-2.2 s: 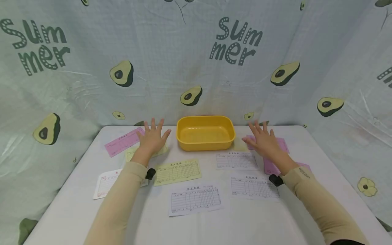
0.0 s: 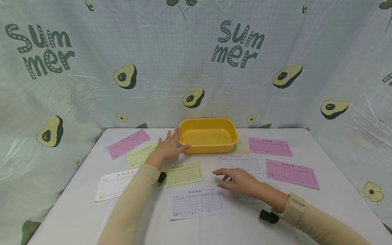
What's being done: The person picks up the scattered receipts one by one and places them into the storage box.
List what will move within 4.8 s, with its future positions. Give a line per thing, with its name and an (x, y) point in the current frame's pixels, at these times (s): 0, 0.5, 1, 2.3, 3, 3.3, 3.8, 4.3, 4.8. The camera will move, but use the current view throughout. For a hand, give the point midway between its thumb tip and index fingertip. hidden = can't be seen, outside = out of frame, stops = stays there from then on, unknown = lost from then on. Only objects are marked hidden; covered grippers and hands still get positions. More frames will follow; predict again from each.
white receipt: (197, 203) (197, 203) (197, 203) (197, 203) (200, 201) (204, 191) (210, 183) (211, 180) (215, 165)
right hand: (212, 179) (210, 189) (213, 196) (211, 190) (214, 181) (218, 173) (222, 164) (223, 162) (227, 152)

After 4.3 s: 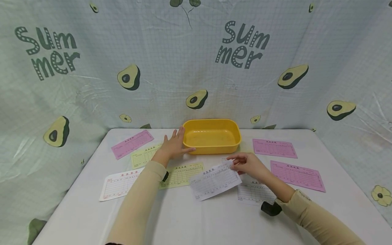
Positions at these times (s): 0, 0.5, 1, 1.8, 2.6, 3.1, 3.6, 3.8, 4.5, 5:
white receipt: (215, 181) (219, 166) (217, 147) (210, 131) (209, 132) (209, 134) (211, 138) (211, 137) (206, 140) (206, 140)
right hand: (226, 163) (231, 153) (232, 138) (226, 123) (221, 123) (221, 124) stops

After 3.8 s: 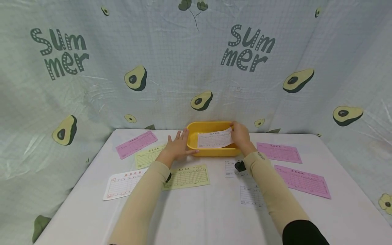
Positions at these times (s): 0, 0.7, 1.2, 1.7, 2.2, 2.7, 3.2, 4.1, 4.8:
right hand: (229, 128) (226, 129) (226, 129) (227, 133) (225, 142) (213, 155) (205, 166) (202, 170) (202, 170)

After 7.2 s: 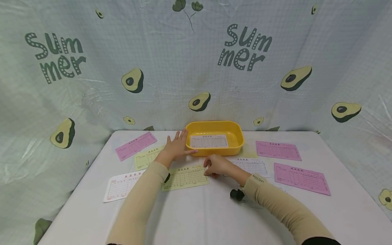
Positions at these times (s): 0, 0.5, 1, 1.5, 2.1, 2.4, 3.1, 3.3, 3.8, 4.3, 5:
yellow receipt: (186, 178) (186, 178) (185, 178) (187, 176) (195, 173) (204, 171) (220, 154) (221, 149) (220, 140) (218, 132) (214, 134)
right hand: (202, 172) (202, 170) (202, 172) (202, 170) (212, 166) (221, 164) (236, 148) (237, 144) (237, 137) (235, 129) (228, 129)

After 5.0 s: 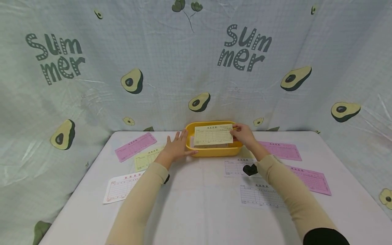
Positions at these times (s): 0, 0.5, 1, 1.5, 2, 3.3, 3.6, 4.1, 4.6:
right hand: (228, 130) (224, 129) (225, 129) (229, 126) (231, 126) (255, 150) (259, 157) (263, 160) (261, 163)

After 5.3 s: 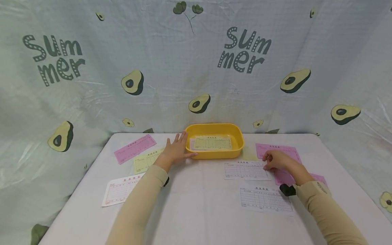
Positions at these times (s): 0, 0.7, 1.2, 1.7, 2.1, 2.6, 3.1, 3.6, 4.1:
white receipt: (247, 170) (246, 169) (247, 169) (253, 166) (259, 162) (273, 151) (272, 141) (256, 135) (242, 133)
right hand: (262, 165) (262, 166) (260, 162) (267, 156) (275, 151) (292, 141) (291, 133) (275, 130) (258, 130)

